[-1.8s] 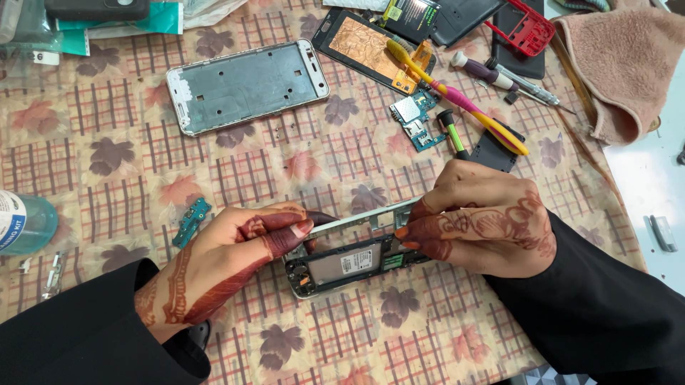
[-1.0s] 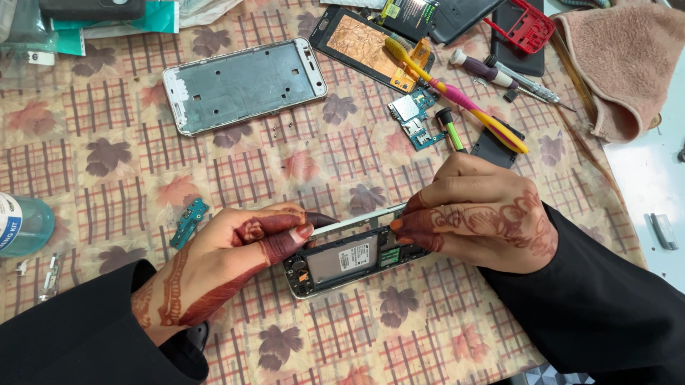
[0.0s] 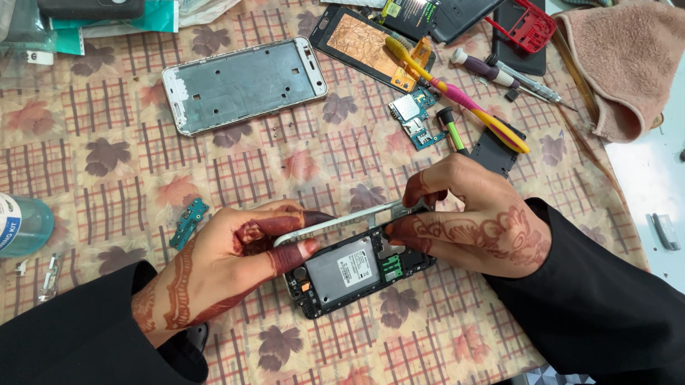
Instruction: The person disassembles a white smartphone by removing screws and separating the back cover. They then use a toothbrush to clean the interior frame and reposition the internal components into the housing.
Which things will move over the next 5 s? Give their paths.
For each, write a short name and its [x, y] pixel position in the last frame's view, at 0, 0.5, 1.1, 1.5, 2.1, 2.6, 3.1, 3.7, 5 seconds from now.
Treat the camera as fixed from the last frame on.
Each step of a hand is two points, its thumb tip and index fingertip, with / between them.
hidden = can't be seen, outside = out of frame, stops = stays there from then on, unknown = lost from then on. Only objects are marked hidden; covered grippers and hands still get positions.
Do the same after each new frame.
black phone chassis with silver plate: [361, 266] [362, 270] [364, 270] [362, 252] [347, 251] [343, 244] [343, 247] [344, 249] [349, 251]
left hand: [307, 251]/[321, 238] [295, 223]/[310, 245] [293, 225]/[304, 244] [292, 220]/[315, 236] [311, 245]/[320, 242] [315, 268]/[326, 228] [318, 267]/[324, 230] [323, 265]/[323, 231] [333, 311]/[317, 222]
right hand: [409, 250]/[393, 231] [404, 294]/[371, 250] [402, 286]/[403, 259] [398, 273]/[405, 240] [386, 270]/[393, 250] [395, 250]/[375, 178] [407, 225]/[390, 200] [412, 230]/[403, 211] [404, 219]/[397, 189]

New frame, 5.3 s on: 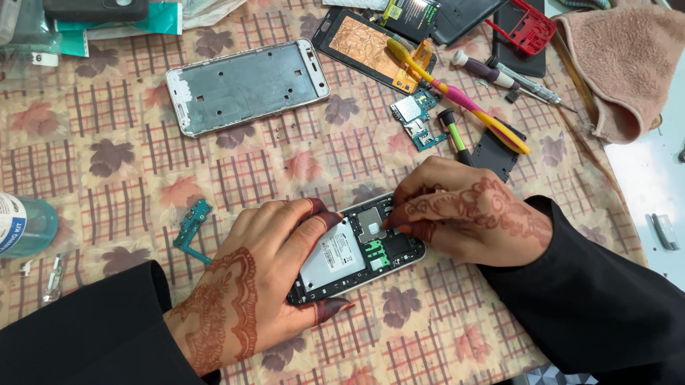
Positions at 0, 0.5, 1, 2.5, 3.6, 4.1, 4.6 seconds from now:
white phone housing frame: [353, 249] [355, 281] stops
black phone chassis with silver plate: [353, 251] [355, 280] stops
left hand: [336, 308]/[322, 219] [307, 317]/[338, 239] [339, 312]/[334, 217] [331, 311]/[332, 219] [269, 295]/[310, 207] [279, 286]/[332, 207] [278, 282]/[333, 203]
right hand: [419, 235]/[394, 221] [428, 296]/[409, 289] [430, 304]/[423, 298] [437, 315]/[405, 289] [443, 299]/[406, 288] [438, 309]/[407, 291] [433, 309]/[406, 296]

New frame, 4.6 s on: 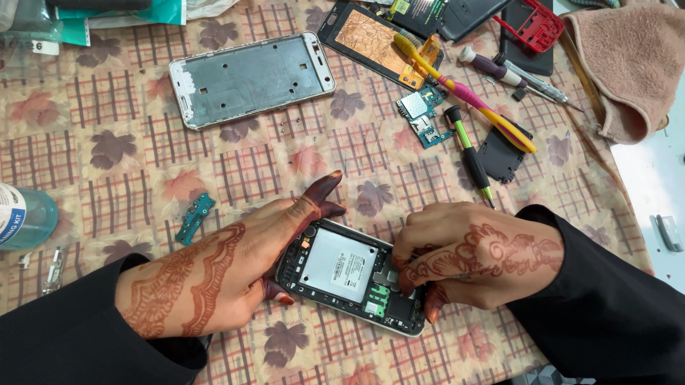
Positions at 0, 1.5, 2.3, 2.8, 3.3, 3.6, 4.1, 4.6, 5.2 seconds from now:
white phone housing frame: [355, 279] [356, 264] [356, 262] [354, 262] [353, 260] [358, 254] [357, 246] stops
black phone chassis with silver plate: [355, 277] [356, 264] [356, 262] [354, 262] [353, 260] [358, 257] [357, 250] stops
left hand: [280, 277]/[337, 199] [283, 302]/[346, 233] [282, 296]/[320, 242] [280, 297]/[324, 250] [308, 314]/[323, 255] [293, 286]/[317, 199] [303, 284]/[336, 205] [296, 283]/[334, 216] [320, 315]/[330, 202]
right hand: [435, 306]/[409, 293] [424, 267]/[411, 249] [415, 293]/[393, 222] [412, 288]/[393, 223] [405, 280]/[391, 217] [419, 313]/[373, 211] [407, 286]/[370, 217] [406, 286]/[380, 224] [416, 295]/[379, 214]

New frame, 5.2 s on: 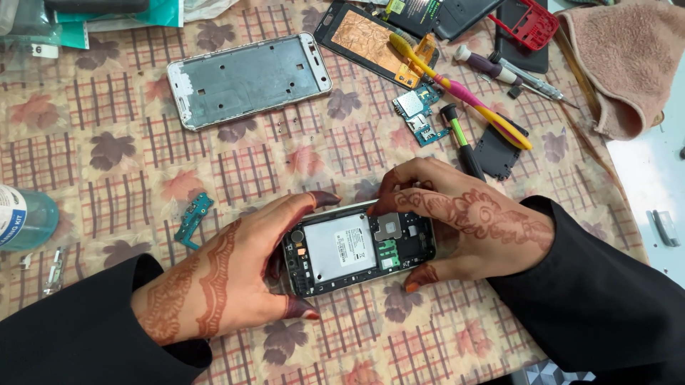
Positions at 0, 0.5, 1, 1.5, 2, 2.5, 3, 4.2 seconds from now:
white phone housing frame: [356, 246] [357, 246] [356, 266] [356, 262] [351, 262] [339, 292] [321, 330] [324, 322]
black phone chassis with silver plate: [360, 248] [358, 246] [357, 267] [358, 262] [351, 262] [337, 292] [317, 332] [322, 230]
teal phone motherboard: [422, 115] [422, 115] [422, 115] [422, 115] [422, 115] [422, 115] [388, 160] [413, 174]
left hand: [319, 314]/[327, 201] [310, 305]/[332, 222] [297, 316]/[326, 236] [306, 301]/[335, 220] [316, 280]/[315, 218] [289, 337]/[298, 252] [273, 333]/[276, 283] [271, 276]/[281, 196]
right hand: [414, 293]/[377, 213] [444, 241]/[411, 230] [443, 299]/[404, 263] [441, 302]/[399, 270] [422, 318]/[394, 236] [412, 180]/[435, 116] [411, 203]/[407, 126] [433, 180]/[415, 145]

